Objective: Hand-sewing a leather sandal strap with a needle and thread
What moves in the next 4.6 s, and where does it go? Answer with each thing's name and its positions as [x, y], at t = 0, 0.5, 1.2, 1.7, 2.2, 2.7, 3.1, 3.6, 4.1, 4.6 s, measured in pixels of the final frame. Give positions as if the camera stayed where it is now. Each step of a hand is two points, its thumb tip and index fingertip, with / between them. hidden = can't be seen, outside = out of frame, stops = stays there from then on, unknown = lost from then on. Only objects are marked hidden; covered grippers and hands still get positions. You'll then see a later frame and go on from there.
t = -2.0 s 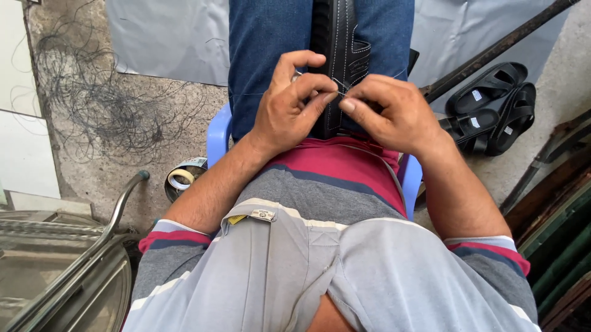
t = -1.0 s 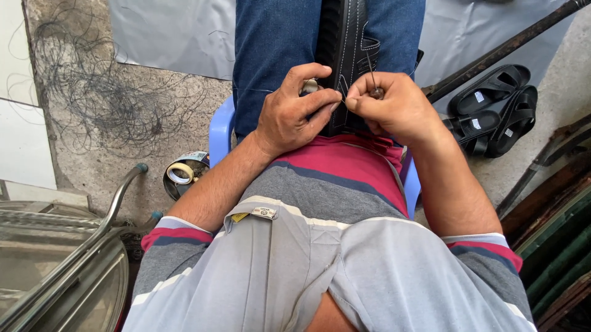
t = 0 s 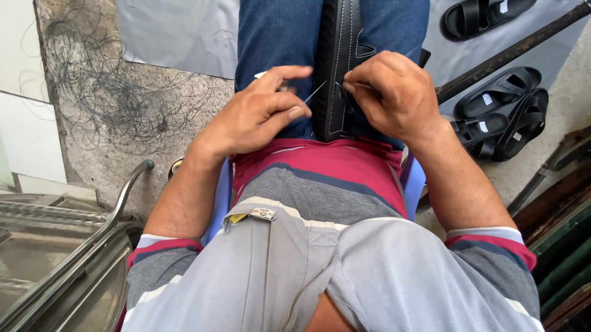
sewing awl with hooked needle: [369, 88] [377, 86] [362, 78] [357, 79] [355, 79] [360, 81] [362, 79] [363, 78] [366, 82] [394, 93]
thin white sewing thread: [322, 87] [338, 80] [315, 82] [315, 82] [315, 82] [315, 82] [324, 83] [333, 72] [348, 85] [369, 75]
left hand: [298, 111]/[308, 117] [327, 104]/[326, 61] [263, 53]/[254, 22] [329, 101]/[330, 42] [338, 100]/[336, 42] [344, 102]/[341, 44] [331, 93]/[327, 41] [326, 79]/[333, 74] [321, 84]/[352, 48] [351, 83]/[353, 73]
right hand: [349, 81]/[350, 78] [353, 79]/[350, 75] [375, 87]/[347, 72] [374, 83]/[347, 72] [365, 81]/[347, 72] [359, 82]/[354, 78] [360, 85]/[352, 71] [365, 85]/[350, 68] [381, 107]/[353, 71] [387, 103]/[382, 46]

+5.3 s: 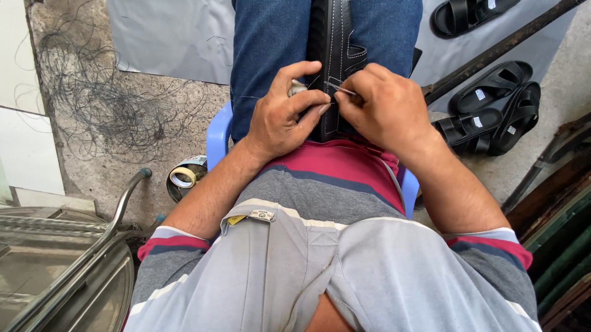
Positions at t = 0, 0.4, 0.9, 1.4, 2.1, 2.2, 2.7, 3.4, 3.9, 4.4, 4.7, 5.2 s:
sewing awl with hooked needle: [351, 93] [491, 30] [373, 72] [372, 82] [353, 74] [353, 73] [350, 76] [345, 73] [350, 74] [350, 74] [348, 72] [347, 70]
thin white sewing thread: [332, 92] [351, 84] [344, 87] [345, 90] [317, 80] stops
left hand: [325, 106]/[325, 101] [306, 105]/[319, 85] [280, 136]/[302, 147] [300, 94]/[318, 62] [311, 91]/[310, 40] [324, 96]/[322, 40] [327, 94]/[325, 39] [331, 91]/[325, 40] [334, 96]/[326, 42] [328, 96]/[321, 42] [322, 94]/[322, 43] [322, 94]/[312, 34]
right hand: [339, 97]/[346, 95] [484, 28]/[482, 1] [350, 60]/[353, 58] [352, 66]/[343, 65] [366, 78]/[339, 65] [368, 78]/[340, 65] [360, 88]/[339, 66] [347, 69]/[337, 66] [352, 79]/[337, 66] [362, 85]/[334, 67] [354, 75]/[333, 67] [347, 72]/[338, 68]

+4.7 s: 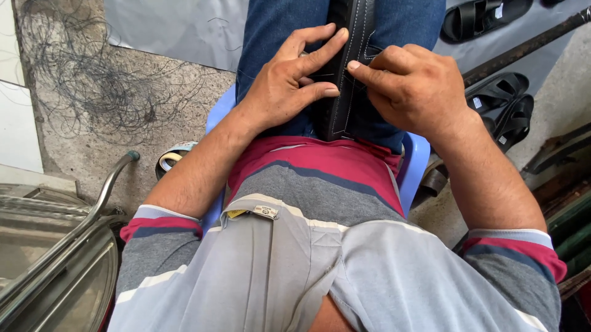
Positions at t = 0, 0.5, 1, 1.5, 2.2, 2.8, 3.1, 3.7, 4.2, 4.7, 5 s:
sewing awl with hooked needle: [366, 71] [366, 70] [364, 71] [369, 71] [394, 81] [378, 81] [381, 79] [387, 73] [389, 72] [391, 57] [374, 63]
thin white sewing thread: [333, 76] [333, 76] [344, 88] [356, 83] [372, 76] [352, 79] [359, 85] [347, 78] [339, 73] [317, 71] [332, 69]
left hand: [336, 91]/[343, 39] [335, 91]/[336, 28] [328, 100]/[340, 92] [322, 83]/[365, 40] [364, 73]/[378, 37] [342, 101]/[344, 95] [338, 101]/[340, 99] [313, 94]/[321, 93] [336, 98]/[337, 48] [245, 16]/[252, 59] [326, 71]/[330, 17]
right hand: [371, 75]/[352, 64] [366, 71]/[358, 66] [367, 78]/[356, 65] [381, 94]/[358, 64] [422, 98]/[389, 78] [363, 82]/[374, 80] [423, 83]/[445, 104] [369, 65]/[372, 63] [368, 58]/[365, 53] [384, 81]/[380, 36] [393, 66]/[364, 55]

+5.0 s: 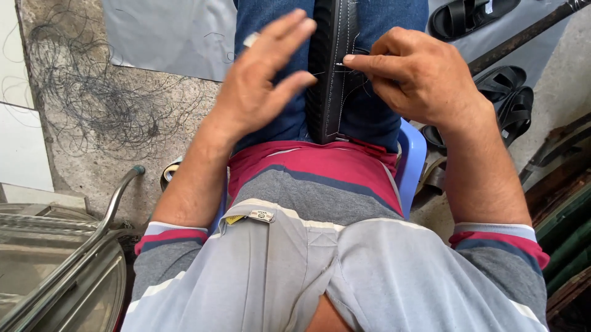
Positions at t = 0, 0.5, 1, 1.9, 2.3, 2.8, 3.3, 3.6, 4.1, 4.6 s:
sewing awl with hooked needle: [358, 65] [354, 67] [349, 66] [343, 64] [345, 64] [353, 66] [384, 53] [381, 82] [384, 99] [389, 60]
thin white sewing thread: [319, 74] [319, 74] [319, 74] [310, 78] [316, 70] [343, 72] [371, 74] [352, 77] [350, 63] [350, 75]
left hand: [311, 76]/[310, 24] [325, 88]/[328, 32] [330, 88]/[329, 33] [291, 87]/[290, 84] [308, 70]/[311, 61] [312, 75]/[344, 33] [354, 89]/[356, 44] [350, 73]/[352, 62] [341, 61]/[344, 52] [342, 68]/[346, 56]
right hand: [377, 67]/[347, 59] [375, 69]/[344, 59] [360, 70]/[341, 59] [345, 67]/[335, 57] [350, 68]/[336, 53] [368, 79]/[341, 59] [407, 63]/[382, 44] [360, 97]/[363, 36] [365, 124]/[354, 47] [350, 65]/[368, 14]

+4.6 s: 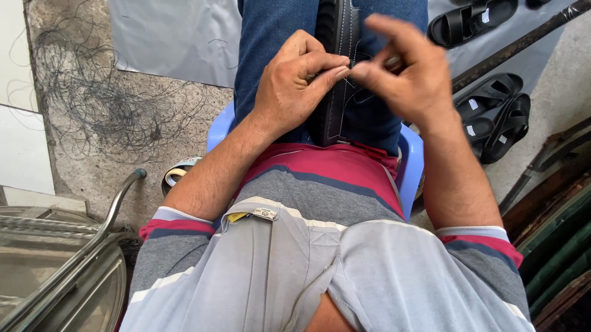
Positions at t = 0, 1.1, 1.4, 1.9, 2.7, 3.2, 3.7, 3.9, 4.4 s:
sewing awl with hooked needle: [389, 64] [369, 85] [412, 80] [374, 86] [378, 90] [371, 74] [363, 74] stops
thin white sewing thread: [351, 78] [343, 79] [349, 89] [348, 95] [349, 82] stops
left hand: [343, 71]/[347, 60] [335, 101]/[337, 94] [331, 103]/[334, 98] [301, 99]/[312, 81] [310, 90]/[332, 64] [221, 27]/[213, 12] [334, 94]/[340, 39] [331, 95]/[340, 39] [341, 93]/[344, 39]
right hand: [351, 69]/[368, 19] [347, 83]/[357, 75] [401, 82]/[401, 82] [360, 79]/[363, 77] [357, 73]/[353, 73] [387, 81]/[364, 66] [380, 79]/[353, 67] [381, 79]/[353, 66] [373, 74]/[350, 66]

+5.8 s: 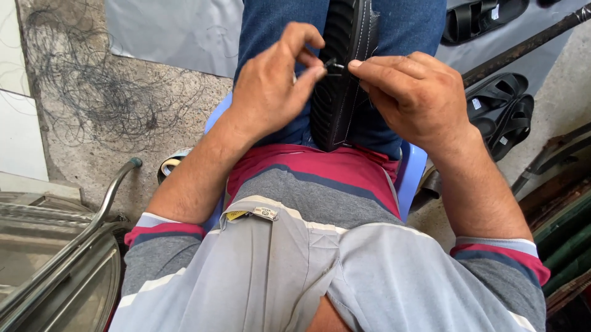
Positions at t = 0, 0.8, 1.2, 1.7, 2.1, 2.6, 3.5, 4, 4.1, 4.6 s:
sewing awl with hooked needle: [358, 69] [407, 74] [392, 86] [521, 33] [384, 75] [390, 77] [370, 66] [372, 65] [372, 66] [366, 68]
thin white sewing thread: [331, 72] [380, 74] [356, 81] [356, 86] [353, 86] [334, 71] [329, 70] stops
left hand: [318, 72]/[316, 46] [363, 77]/[368, 66] [339, 86]/[343, 83] [332, 98]/[336, 93] [312, 89]/[319, 80] [339, 106]/[334, 45] [303, 51]/[307, 11] [340, 82]/[347, 26] [341, 82]/[346, 26] [343, 83]/[347, 31]
right hand: [363, 76]/[353, 66] [428, 86]/[405, 57] [373, 76]/[376, 80] [518, 7]/[516, 15] [363, 70]/[371, 65] [365, 65]/[368, 61] [389, 69]/[360, 60] [392, 70]/[363, 59] [391, 70]/[362, 58] [378, 70]/[357, 58]

